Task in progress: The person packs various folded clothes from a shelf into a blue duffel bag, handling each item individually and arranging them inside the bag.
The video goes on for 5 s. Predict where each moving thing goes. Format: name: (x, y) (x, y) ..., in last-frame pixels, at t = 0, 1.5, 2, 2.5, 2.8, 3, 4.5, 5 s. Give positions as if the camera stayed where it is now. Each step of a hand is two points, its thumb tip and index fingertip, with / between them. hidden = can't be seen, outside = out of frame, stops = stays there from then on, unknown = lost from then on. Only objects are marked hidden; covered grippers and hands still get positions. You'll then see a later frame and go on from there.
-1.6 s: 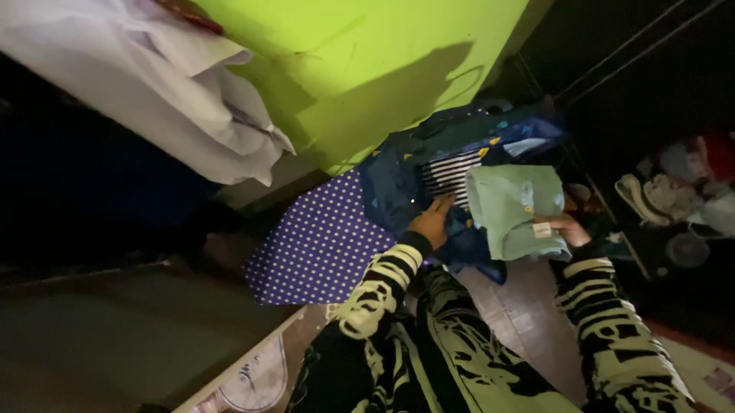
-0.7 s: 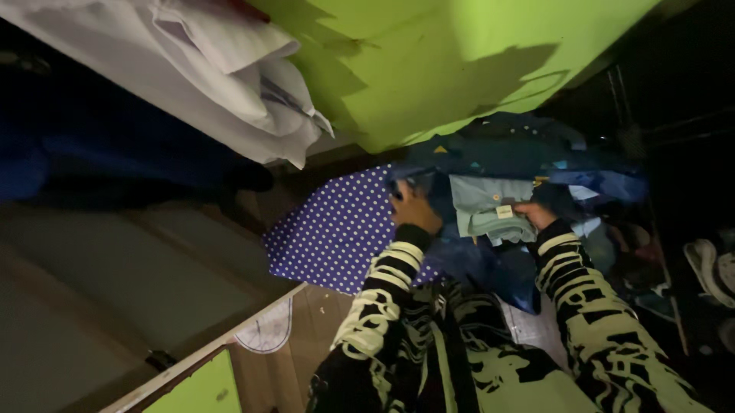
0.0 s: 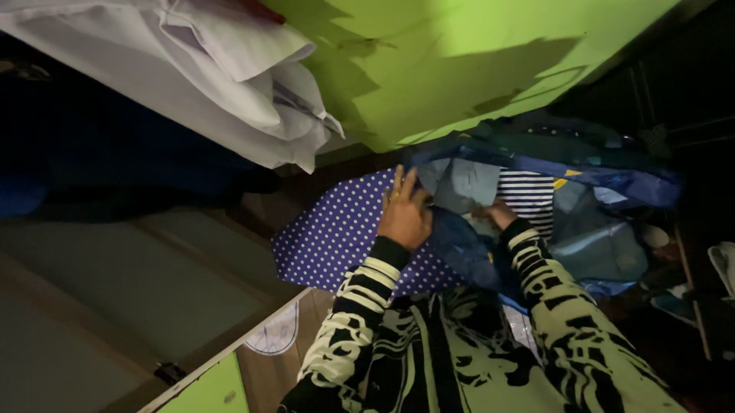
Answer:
blue patterned duffel bag: (537, 209) (538, 219) (537, 213) (539, 213) (540, 217) (546, 220) (510, 206) (510, 206)
left hand: (426, 212)/(428, 200) (408, 209)/(426, 186) (417, 205)/(435, 183) (420, 204)/(446, 172) (419, 211)/(446, 170) (423, 212)/(443, 184) (646, 261)/(678, 257) outside
right hand: (472, 205)/(465, 203) (471, 197)/(470, 188) (435, 200)/(441, 184) (439, 209)/(440, 191) (450, 211)/(449, 199) (447, 212)/(453, 202) (698, 273)/(715, 260) outside

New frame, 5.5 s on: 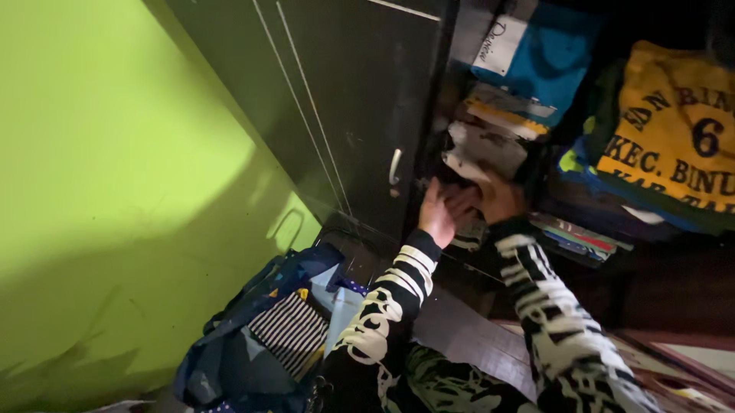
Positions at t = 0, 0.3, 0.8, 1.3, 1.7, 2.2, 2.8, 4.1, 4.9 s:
white T-shirt with black splatter print: (483, 154) (450, 229) (343, 330) outside outside outside outside outside outside
left hand: (434, 183)/(453, 182) (406, 217)/(441, 217) (315, 336)/(340, 313) outside outside outside outside outside outside
right hand: (471, 190)/(475, 175) (449, 267)/(443, 249) (372, 328)/(374, 285) outside outside outside outside outside outside

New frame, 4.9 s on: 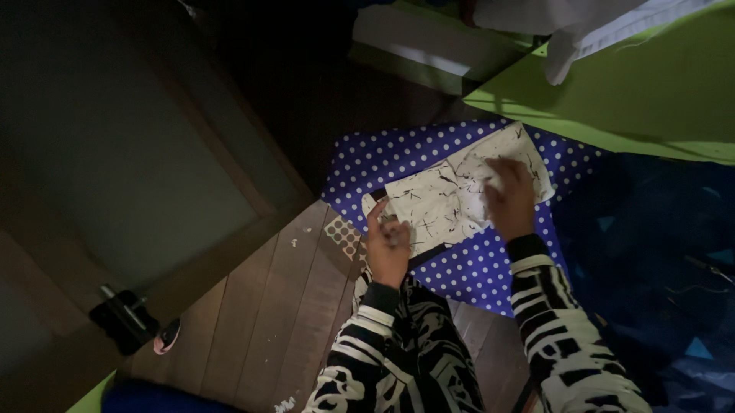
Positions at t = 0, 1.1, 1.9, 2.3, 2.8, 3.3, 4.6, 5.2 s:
white T-shirt with black splatter print: (457, 193) (434, 211) (432, 204) (433, 217) (537, 326) (688, 384) (611, 259) (594, 263)
blue patterned duffel bag: (655, 281) (655, 281) (655, 281) (655, 281) (655, 281) (655, 281) (729, 310) (728, 319)
left hand: (406, 225)/(387, 200) (403, 230)/(399, 212) (401, 239)/(371, 221) (423, 249)/(403, 233) (483, 259)/(503, 255) (702, 389)/(689, 393) outside/(723, 327) (698, 306)/outside
right hand: (487, 186)/(489, 158) (433, 208)/(432, 184) (423, 230)/(423, 192) (423, 276)/(426, 225) (626, 335)/(585, 292) outside/(721, 379) (658, 250)/(646, 237) (634, 250)/(627, 237)

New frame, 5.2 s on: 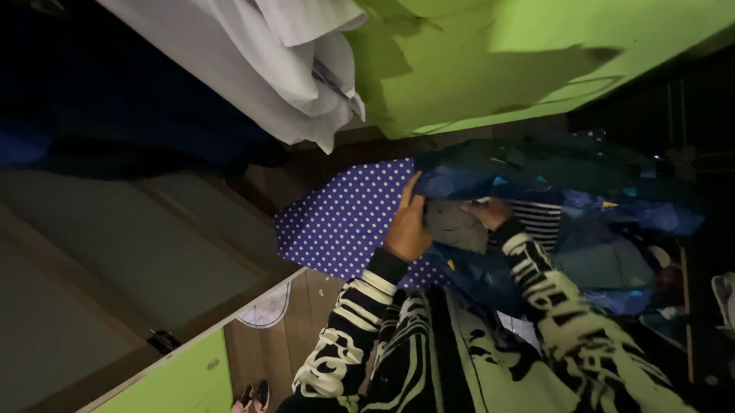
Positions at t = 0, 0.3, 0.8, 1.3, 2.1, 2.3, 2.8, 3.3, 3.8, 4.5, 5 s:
white T-shirt with black splatter print: (456, 225) (447, 222) (449, 220) (450, 219) (479, 181) stops
blue patterned duffel bag: (551, 224) (546, 224) (548, 222) (545, 221) (512, 209) (508, 177) stops
left hand: (422, 228)/(428, 197) (420, 235)/(428, 184) (419, 232)/(434, 173) (422, 225)/(432, 178) (483, 234)/(477, 207) (587, 271)/(587, 238) outside outside outside outside outside
right hand: (462, 204)/(465, 196) (446, 214)/(458, 197) (432, 208)/(438, 196) (432, 210)/(437, 200) (505, 246)/(508, 222) (595, 276)/(610, 251) outside outside outside outside outside

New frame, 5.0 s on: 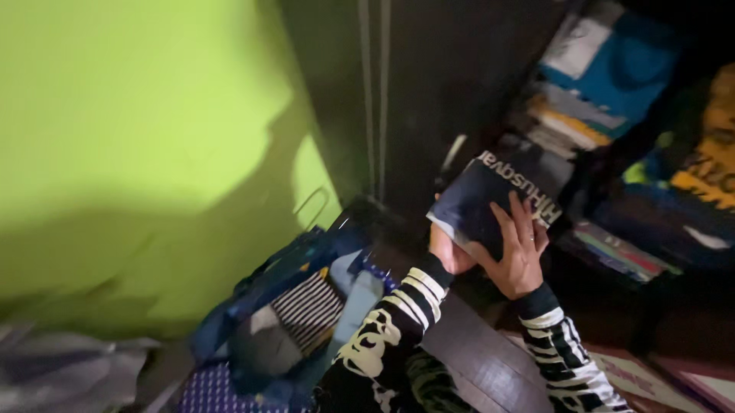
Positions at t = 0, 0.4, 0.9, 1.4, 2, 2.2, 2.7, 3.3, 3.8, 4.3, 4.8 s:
navy and grey Husqvarna shirt: (494, 204) (304, 303) outside outside outside outside outside outside outside outside (305, 337)
left hand: (443, 197)/(483, 194) (262, 309)/(304, 285) outside outside outside outside outside outside outside outside/(227, 412) (300, 351)/(316, 338)
right hand: (472, 246)/(495, 206) (310, 344)/(305, 298) outside/(224, 410) (279, 370)/(270, 355) outside/(264, 408) outside/(266, 408) outside (280, 373)/(276, 348) (260, 387)/(266, 368) outside (348, 311)/(345, 308)

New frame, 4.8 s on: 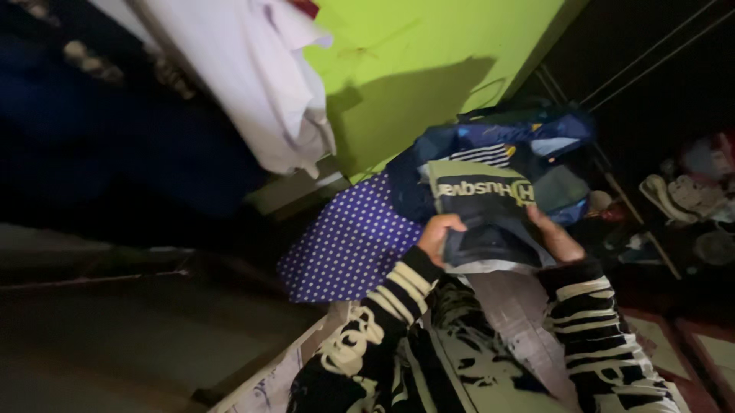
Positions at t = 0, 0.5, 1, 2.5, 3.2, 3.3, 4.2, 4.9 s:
navy and grey Husqvarna shirt: (486, 215) (503, 156) (502, 152) (475, 142) stops
light grey folded shirt: hidden hidden hidden outside outside outside outside (414, 185)
left hand: (457, 225)/(475, 221) (474, 160)/(472, 161) (475, 175)/(461, 158) (525, 184)/(520, 169) (729, 130)/outside (726, 132)/(734, 123) (667, 82)/(715, 84) (378, 196)/(407, 173)
right hand: (525, 210)/(508, 206) (517, 162)/(520, 134) (517, 162)/(519, 133) (560, 172)/(566, 152) outside outside (683, 124)/outside (419, 209)/(404, 173)

